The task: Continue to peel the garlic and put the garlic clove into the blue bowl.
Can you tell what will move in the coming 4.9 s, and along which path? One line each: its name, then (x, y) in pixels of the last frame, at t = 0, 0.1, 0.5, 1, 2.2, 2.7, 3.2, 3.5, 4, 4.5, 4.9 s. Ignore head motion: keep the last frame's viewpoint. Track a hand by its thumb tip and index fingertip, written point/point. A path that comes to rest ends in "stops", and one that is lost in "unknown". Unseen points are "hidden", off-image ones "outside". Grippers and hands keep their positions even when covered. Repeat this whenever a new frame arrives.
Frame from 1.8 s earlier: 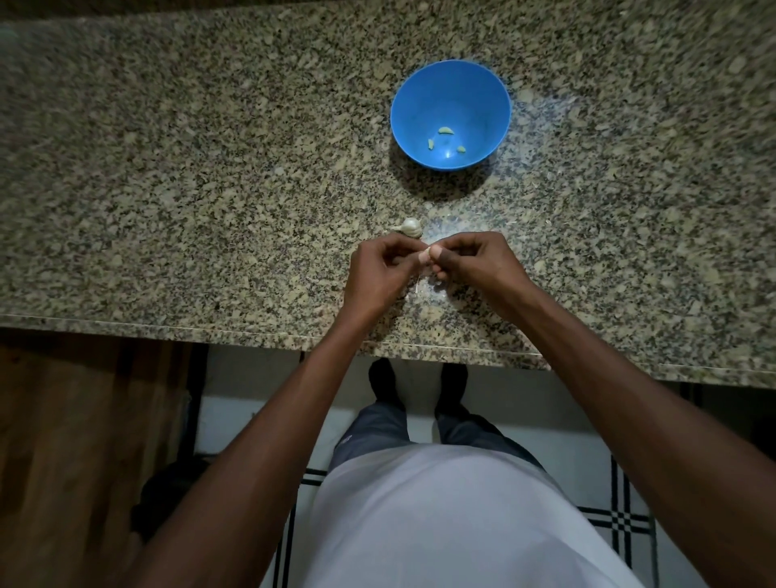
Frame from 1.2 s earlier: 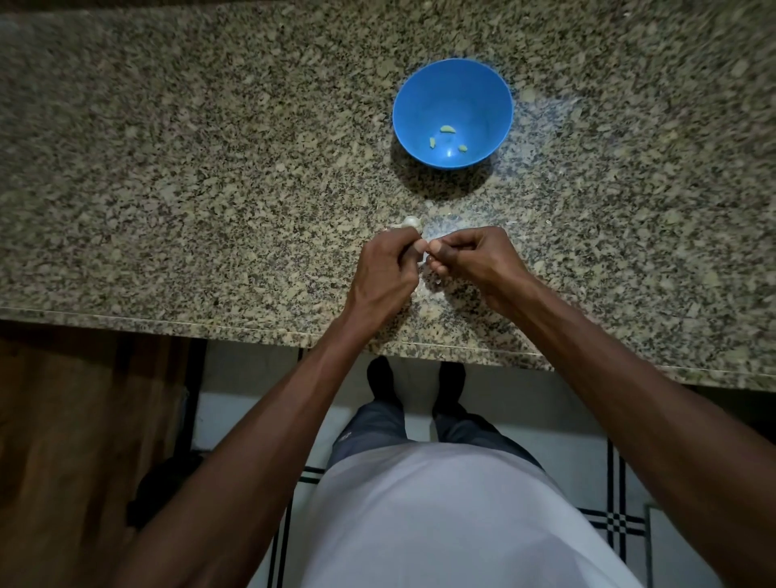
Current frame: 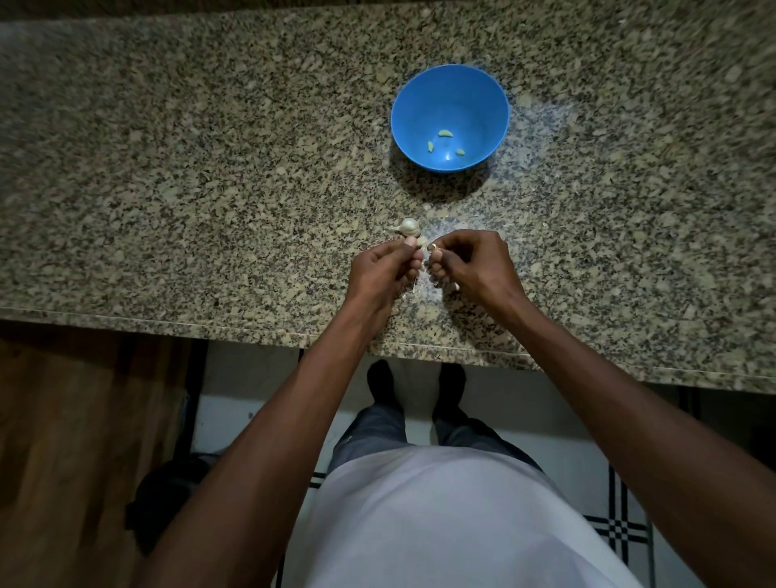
small peeled garlic clove: (421, 242) (418, 242) (414, 246) (420, 250) (423, 257) (421, 244) (420, 242) (423, 245) (494, 208) (508, 201) (508, 201)
left hand: (415, 248)/(419, 252) (413, 248)/(417, 249) (407, 247)/(407, 251) (411, 254)/(414, 248) (423, 255)/(408, 257) (411, 251)/(408, 245) (407, 244)/(409, 240) (399, 247)/(400, 244) (399, 256)/(399, 249) (381, 252)/(385, 238) (394, 276)/(403, 260)
right hand: (439, 251)/(433, 255) (442, 255)/(434, 254) (430, 235)/(435, 250) (427, 252)/(425, 252) (426, 255)/(432, 249) (429, 249)/(427, 247) (426, 249)/(428, 245) (433, 249)/(435, 244) (502, 207)/(504, 199) (524, 204)/(520, 191) (456, 253)/(444, 243)

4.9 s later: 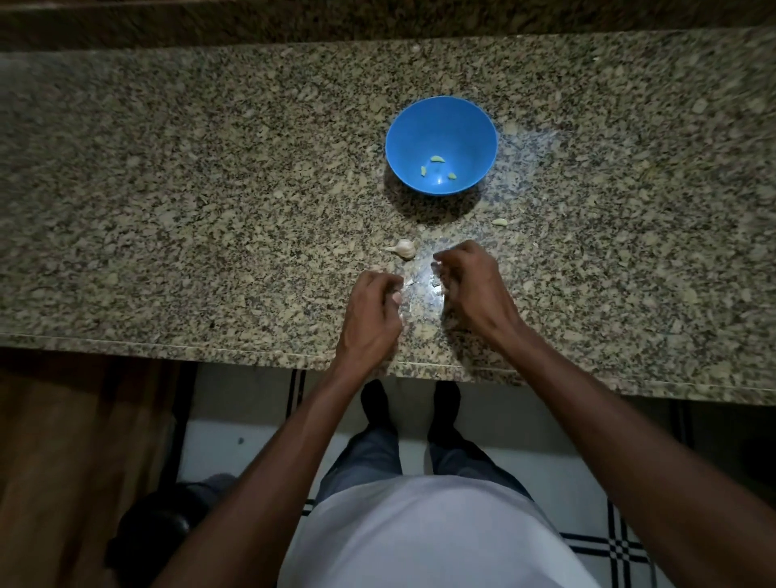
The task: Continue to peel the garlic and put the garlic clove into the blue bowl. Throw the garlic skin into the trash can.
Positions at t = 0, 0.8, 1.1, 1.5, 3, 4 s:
garlic skin scraps: (436, 278) (436, 278) (440, 287) (416, 287) (415, 298) (193, 376)
left hand: (391, 295)/(399, 279) (358, 309)/(366, 270) (375, 299)/(388, 273) (368, 293)/(388, 267) (407, 302)/(411, 300) (187, 390)/(181, 385)
right hand: (451, 273)/(439, 263) (464, 303)/(452, 287) (450, 297)/(439, 293) (424, 298)/(411, 282) (428, 305)/(422, 306) (200, 382)/(190, 396)

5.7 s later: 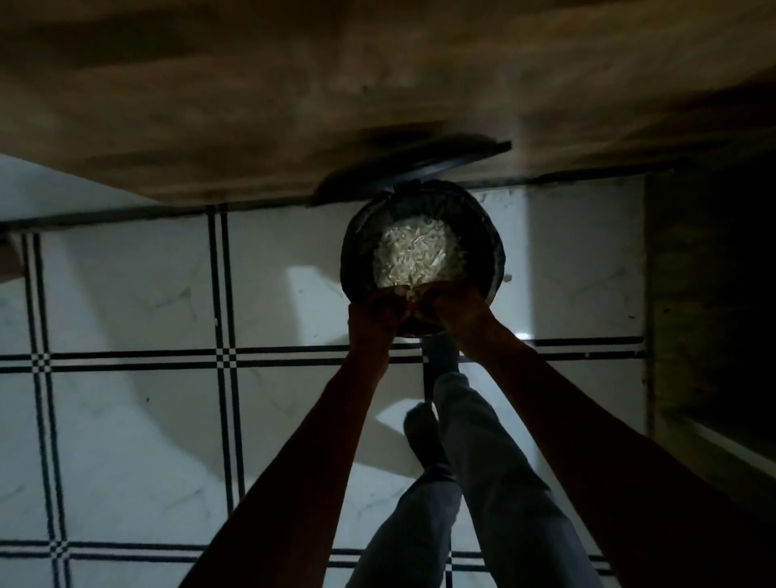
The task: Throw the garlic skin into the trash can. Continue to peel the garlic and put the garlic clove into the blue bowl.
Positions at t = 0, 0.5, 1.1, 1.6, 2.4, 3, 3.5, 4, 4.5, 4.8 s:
right hand: (427, 305)/(421, 299) (420, 291)/(424, 279) outside unknown

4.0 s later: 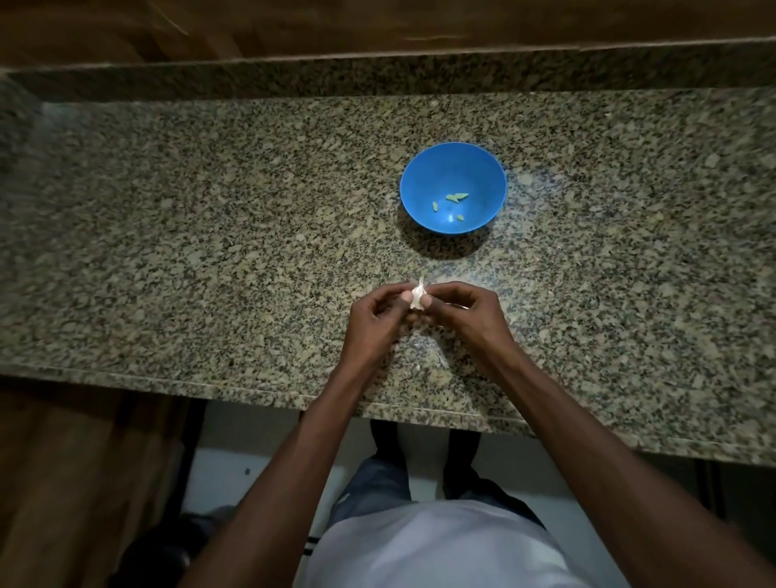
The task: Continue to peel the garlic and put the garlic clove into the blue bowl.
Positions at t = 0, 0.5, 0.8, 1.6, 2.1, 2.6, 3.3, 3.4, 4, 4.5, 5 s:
thin garlic clove with skin: hidden hidden hidden (394, 295) (420, 301) hidden hidden hidden (434, 319) (425, 316) (424, 311)
left hand: (408, 296)/(412, 288) (403, 296)/(401, 296) (414, 296)/(405, 293) (395, 302)/(393, 291) (422, 307)/(413, 302) (415, 319)/(406, 305) (389, 310)/(394, 307) (388, 311)/(395, 308) (428, 322)/(431, 307) (418, 307)/(420, 303) (418, 317)/(416, 313)
right hand: (422, 300)/(423, 295) (418, 298)/(414, 288) (416, 301)/(418, 285) (422, 291)/(426, 281) (424, 299)/(422, 293) (446, 318)/(440, 314) (446, 330)/(449, 335) (446, 328)/(452, 336) (440, 323)/(435, 321) (431, 309)/(428, 311) (430, 311)/(429, 309)

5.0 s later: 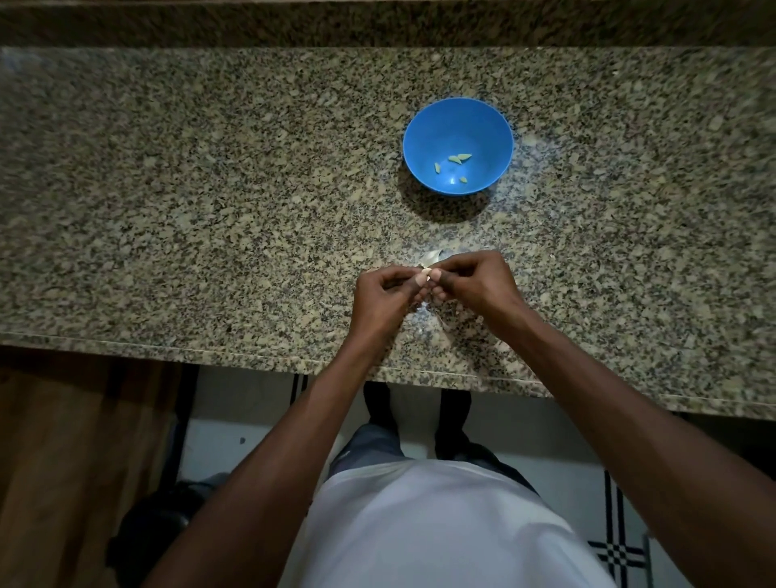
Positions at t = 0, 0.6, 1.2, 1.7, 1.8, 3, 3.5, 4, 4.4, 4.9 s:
thin garlic clove with skin: (428, 274) (422, 273) (426, 280) (430, 278) (430, 279) (428, 288) (440, 287) (432, 287) (429, 280) (424, 279)
left hand: (422, 280)/(419, 276) (418, 277)/(420, 278) (418, 283)/(419, 290) (403, 299)/(399, 294) (401, 299)/(399, 292) (429, 282)/(401, 268) (390, 291)/(397, 288) (427, 288)/(427, 279) (421, 275)/(417, 275) (416, 280)/(419, 283)
right hand: (434, 274)/(433, 272) (428, 275)/(425, 266) (428, 284)/(424, 279) (434, 281)/(426, 278) (434, 281)/(427, 279) (427, 285)/(435, 287) (446, 285)/(439, 279) (437, 285)/(438, 284) (436, 280)/(430, 274) (431, 278)/(427, 270)

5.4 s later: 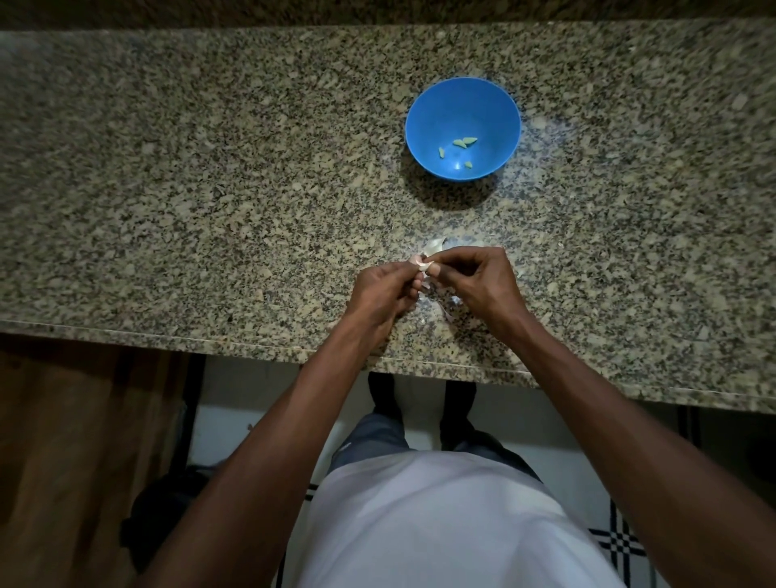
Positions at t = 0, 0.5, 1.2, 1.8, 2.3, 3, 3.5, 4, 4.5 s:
left hand: (416, 269)/(422, 274) (413, 253)/(413, 257) (413, 257)/(417, 263) (417, 265)/(418, 263) (425, 273)/(418, 269) (425, 265)/(422, 270) (415, 272)/(409, 269) (423, 281)/(419, 275) (414, 281)/(417, 277)

